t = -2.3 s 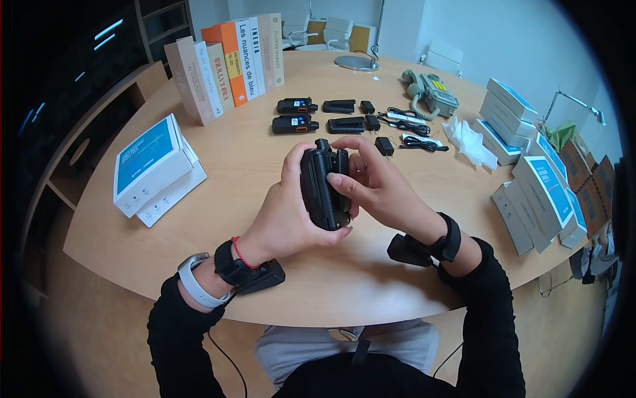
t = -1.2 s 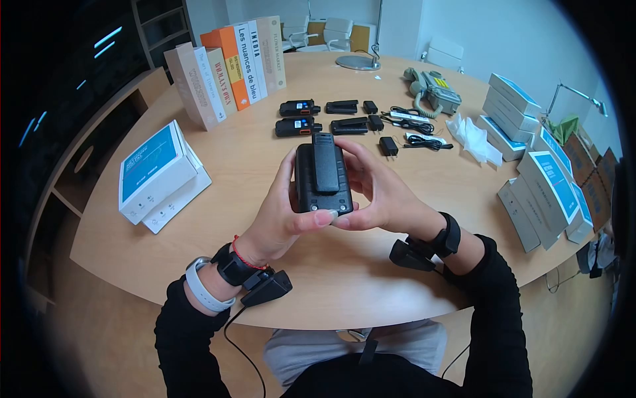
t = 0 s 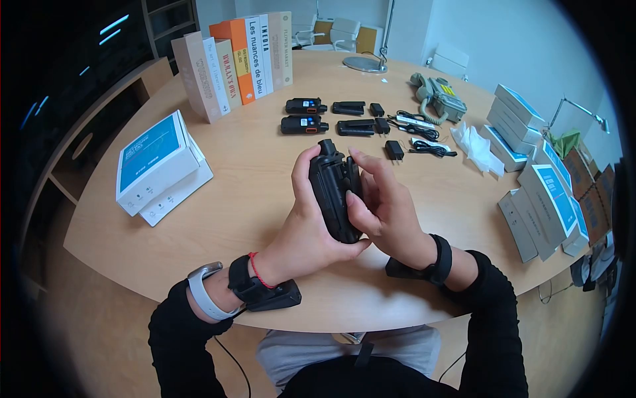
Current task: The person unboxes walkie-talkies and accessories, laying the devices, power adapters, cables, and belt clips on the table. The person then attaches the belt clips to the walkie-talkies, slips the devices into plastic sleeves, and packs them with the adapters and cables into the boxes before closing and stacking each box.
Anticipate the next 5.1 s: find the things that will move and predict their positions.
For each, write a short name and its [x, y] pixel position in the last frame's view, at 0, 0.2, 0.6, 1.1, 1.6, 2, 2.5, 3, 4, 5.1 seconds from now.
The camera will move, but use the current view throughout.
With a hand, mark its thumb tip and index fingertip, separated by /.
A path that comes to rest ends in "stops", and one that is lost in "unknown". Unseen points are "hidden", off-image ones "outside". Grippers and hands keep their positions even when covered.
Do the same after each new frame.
black walkie-talkie with belt clip: [336, 194] [337, 197] [338, 196] [338, 191] [315, 168] [305, 170] [297, 166] [295, 166] [274, 131] [265, 125]
translucent white plastic sleeve: [475, 148] [475, 148] [475, 148] [475, 148] [475, 148] [477, 141] [453, 151] [382, 229] [363, 204] [341, 201]
left hand: [364, 240]/[321, 144] [362, 242]/[322, 150] [362, 238]/[326, 152] [363, 232]/[325, 148] [326, 171]/[313, 135] [300, 148]/[307, 147] [298, 151]/[301, 143] [302, 153]/[301, 142] [262, 127]/[269, 101] [248, 122]/[255, 102]
right hand: [350, 198]/[350, 152] [351, 202]/[353, 154] [346, 201]/[355, 153] [345, 194]/[353, 149] [457, 120]/[459, 120] [482, 155]/[483, 154] [463, 188]/[464, 182] [428, 241]/[424, 220] [379, 173]/[384, 170] [364, 172]/[367, 172]

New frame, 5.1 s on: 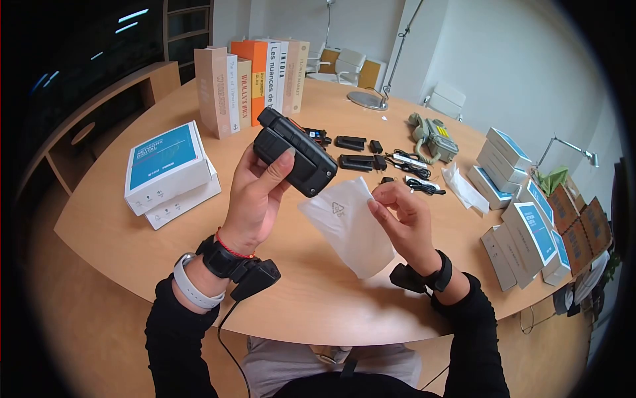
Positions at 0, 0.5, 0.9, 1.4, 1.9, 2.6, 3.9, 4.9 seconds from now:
black walkie-talkie with belt clip: [296, 155] [311, 168] [314, 170] [317, 174] [311, 178] [328, 195] [346, 212] [356, 234]
translucent white plastic sleeve: [350, 227] [362, 227] [359, 226] [366, 225] [362, 221] [358, 246] [364, 246] [368, 264]
left hand: [285, 151]/[287, 132] [304, 167]/[303, 145] [311, 171]/[305, 148] [317, 178]/[306, 149] [312, 175]/[304, 160] [332, 198]/[317, 177] [364, 258]/[363, 223] [368, 274]/[369, 235]
right hand: [370, 204]/[372, 205] [374, 198]/[373, 200] [372, 197]/[371, 199] [373, 192]/[374, 196] [372, 196]/[372, 198] [343, 233]/[350, 203] [343, 244]/[362, 185] [373, 243]/[378, 237]

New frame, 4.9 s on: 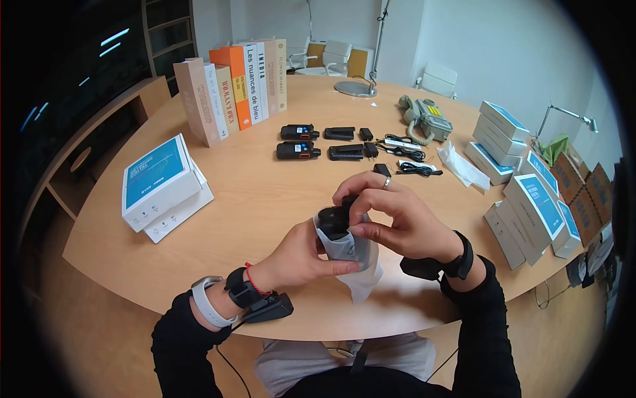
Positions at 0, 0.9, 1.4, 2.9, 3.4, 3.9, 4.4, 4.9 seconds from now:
black walkie-talkie with belt clip: [338, 227] [321, 274] [317, 224] [357, 240] [355, 234] [336, 232] [326, 224] [330, 227]
translucent white plastic sleeve: [353, 257] [326, 267] [316, 218] [357, 243] [354, 237] [336, 236] [326, 226] [329, 228]
left hand: [355, 267]/[355, 226] [331, 231]/[342, 223] [292, 160]/[315, 168] [341, 212]/[356, 214] [347, 218]/[345, 193] [334, 221]/[336, 208] [319, 213]/[329, 213] [323, 218]/[332, 218]
right hand: [354, 234]/[358, 228] [321, 160]/[330, 163] [301, 268]/[307, 209] [362, 257]/[368, 202] [352, 226]/[359, 205] [342, 207]/[342, 206] [550, 244]/[575, 229] [537, 248]/[547, 225]

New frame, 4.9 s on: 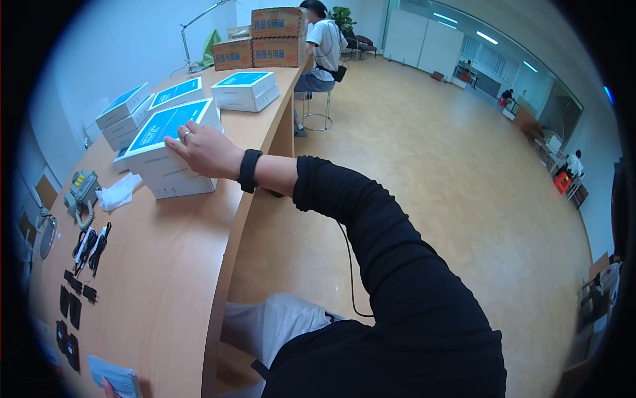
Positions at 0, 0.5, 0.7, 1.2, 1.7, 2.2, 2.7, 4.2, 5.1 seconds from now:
black walkie-talkie with belt clip: [113, 377] [115, 379] [112, 380] outside [91, 394] [93, 391] [98, 388] [101, 389] hidden
translucent white plastic sleeve: [114, 378] [115, 380] [113, 381] outside [92, 394] [95, 391] [99, 388] [103, 390] hidden
blue and white product box: [169, 134] [163, 133] [117, 148] [126, 348] [116, 363] [114, 368] [111, 368] [124, 372] outside
right hand: [189, 161]/[170, 140] [192, 153]/[178, 134] [165, 174]/[145, 150] [167, 344]/[153, 343] [148, 331]/[115, 319] [153, 350]/[122, 356] [142, 370]/[127, 388] [116, 329]/[118, 310] [102, 305]/[98, 290]

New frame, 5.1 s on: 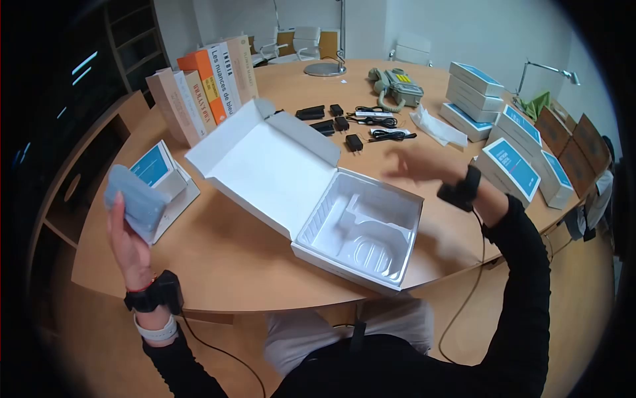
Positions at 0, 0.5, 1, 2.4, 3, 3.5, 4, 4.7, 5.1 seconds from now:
black walkie-talkie with belt clip: [137, 200] [323, 224] [342, 248] [346, 259] [348, 249] stops
translucent white plastic sleeve: [138, 202] [322, 228] [341, 251] [344, 260] [348, 249] stops
blue and white product box: [358, 227] [358, 227] [358, 227] [358, 227] [319, 247] [319, 249] [321, 253] [321, 249] [322, 247]
black cable bundle with white packet: [392, 134] [392, 134] [392, 134] [392, 134] [386, 135] [383, 140] [284, 214] [291, 229] [298, 220]
left hand: [116, 197]/[124, 182] [326, 202]/[326, 194] [358, 222]/[347, 220] [235, 176]/[218, 173] [247, 176]/[256, 167] [245, 180]/[252, 167] [244, 175]/[254, 169] stops
right hand: [389, 173]/[392, 161] [362, 230]/[362, 195] [352, 273]/[333, 201] [350, 272]/[333, 239] [398, 138]/[398, 127] [393, 142]/[393, 137] [304, 214]/[290, 201] [307, 215]/[310, 212] [335, 149]/[335, 147]

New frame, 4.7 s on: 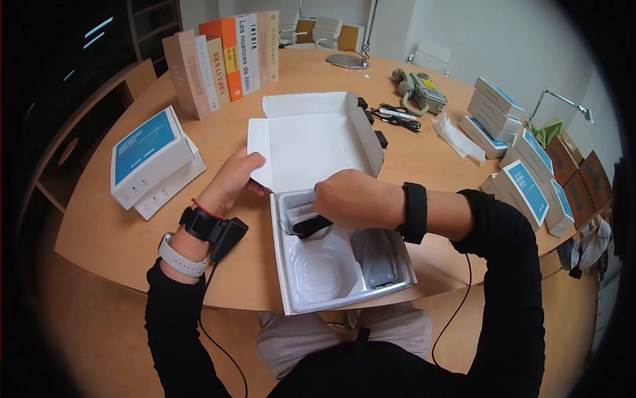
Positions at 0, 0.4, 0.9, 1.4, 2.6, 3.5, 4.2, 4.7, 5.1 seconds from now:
black cable bundle with white packet: [311, 223] [330, 213] stops
black power adapter: [381, 140] [379, 139] [377, 138] [382, 133] [347, 188] [348, 186] [343, 189] [339, 201] [333, 207]
left hand: [263, 154]/[272, 151] [263, 151]/[273, 150] [264, 146]/[270, 157] [261, 141]/[265, 160] [261, 148]/[250, 165] [258, 167]/[252, 172] [274, 156]/[278, 138] [281, 167]/[277, 149] [280, 167]/[276, 150]
right hand: [331, 209]/[335, 206] [377, 142]/[376, 140] [374, 139]/[386, 135] [383, 139]/[385, 127] [354, 203]/[339, 175] [349, 199]/[346, 173] [347, 203]/[341, 178] [347, 214]/[348, 195] [347, 212]/[347, 205]

